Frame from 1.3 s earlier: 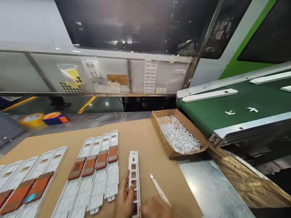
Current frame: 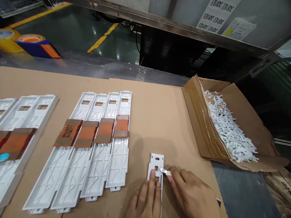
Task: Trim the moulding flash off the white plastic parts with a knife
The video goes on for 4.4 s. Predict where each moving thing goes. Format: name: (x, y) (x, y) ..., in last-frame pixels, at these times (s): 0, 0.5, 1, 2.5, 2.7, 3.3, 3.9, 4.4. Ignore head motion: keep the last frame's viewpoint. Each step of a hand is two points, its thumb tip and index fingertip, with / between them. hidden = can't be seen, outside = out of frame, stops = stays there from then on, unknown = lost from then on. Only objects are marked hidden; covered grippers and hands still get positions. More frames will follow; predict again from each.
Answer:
slotted white plastic part: (156, 179) (156, 177) (156, 178) hidden (156, 177) (155, 178) (155, 188) (168, 190)
white-handled trimming knife: (169, 174) (168, 173) (168, 172) (173, 166) (171, 166) (170, 164) (204, 191) (192, 186)
right hand: (173, 177)/(171, 172) (172, 175)/(171, 172) (172, 172)/(175, 177) (176, 166)/(177, 166) (172, 168)/(169, 163) (166, 165)/(165, 156) (202, 196)/(195, 184) unknown

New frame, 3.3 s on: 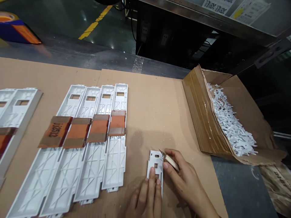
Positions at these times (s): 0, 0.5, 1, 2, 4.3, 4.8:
slotted white plastic part: (155, 176) (155, 186) (169, 188) (156, 175) hidden (156, 173)
white-handled trimming knife: (170, 161) (205, 187) (193, 182) (171, 172) (188, 141) (174, 171)
left hand: (156, 192)/(159, 180) outside outside/(171, 201) (155, 205)/(155, 200) unknown
right hand: (167, 162)/(165, 153) (203, 192)/(195, 179) unknown

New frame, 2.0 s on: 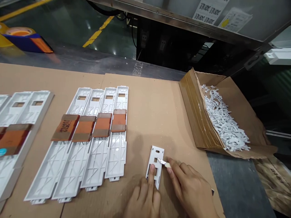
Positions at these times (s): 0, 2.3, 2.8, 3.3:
white-handled trimming knife: (167, 165) (182, 136) (171, 163) (168, 164)
right hand: (172, 168)/(168, 159) (176, 140)/(176, 144) (175, 166)/(169, 160) (173, 166)/(168, 161)

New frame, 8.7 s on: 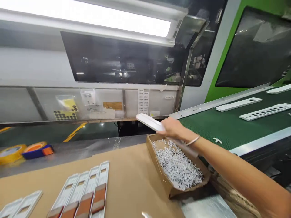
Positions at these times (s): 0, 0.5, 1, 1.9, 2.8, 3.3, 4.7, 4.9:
white-handled trimming knife: (146, 215) outside outside outside outside outside outside outside
long white plastic part with square window: (161, 129) outside outside outside outside outside outside outside
right hand: (158, 134)/(162, 129) (141, 203)/(142, 202) outside unknown

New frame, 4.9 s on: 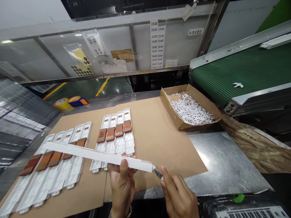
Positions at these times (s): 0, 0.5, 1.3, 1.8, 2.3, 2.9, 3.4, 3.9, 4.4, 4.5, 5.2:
white-handled trimming knife: (161, 178) (172, 167) (165, 178) (160, 190) (155, 191) (155, 192) (166, 190) (164, 180) (161, 178) stops
long white plastic part with square window: (100, 156) (117, 155) (111, 156) (119, 150) (121, 151) (124, 149) (122, 149) (114, 152) (107, 154) (107, 154) (103, 154)
left hand: (125, 159)/(119, 156) (124, 162)/(126, 157) (129, 167)/(128, 152) (120, 150)/(127, 143) (122, 150)/(128, 143) (126, 149)/(131, 144) (131, 149)/(126, 142) (131, 156)/(118, 147) (132, 157)/(110, 149) stops
right hand: (164, 183)/(163, 166) (173, 172)/(171, 158) (156, 175)/(152, 171) (160, 190)/(160, 203) (154, 191)/(160, 205) (154, 190)/(162, 206) (166, 188)/(163, 202) (166, 185)/(160, 176) (161, 184)/(159, 174) (161, 184)/(159, 174) (163, 183)/(161, 173)

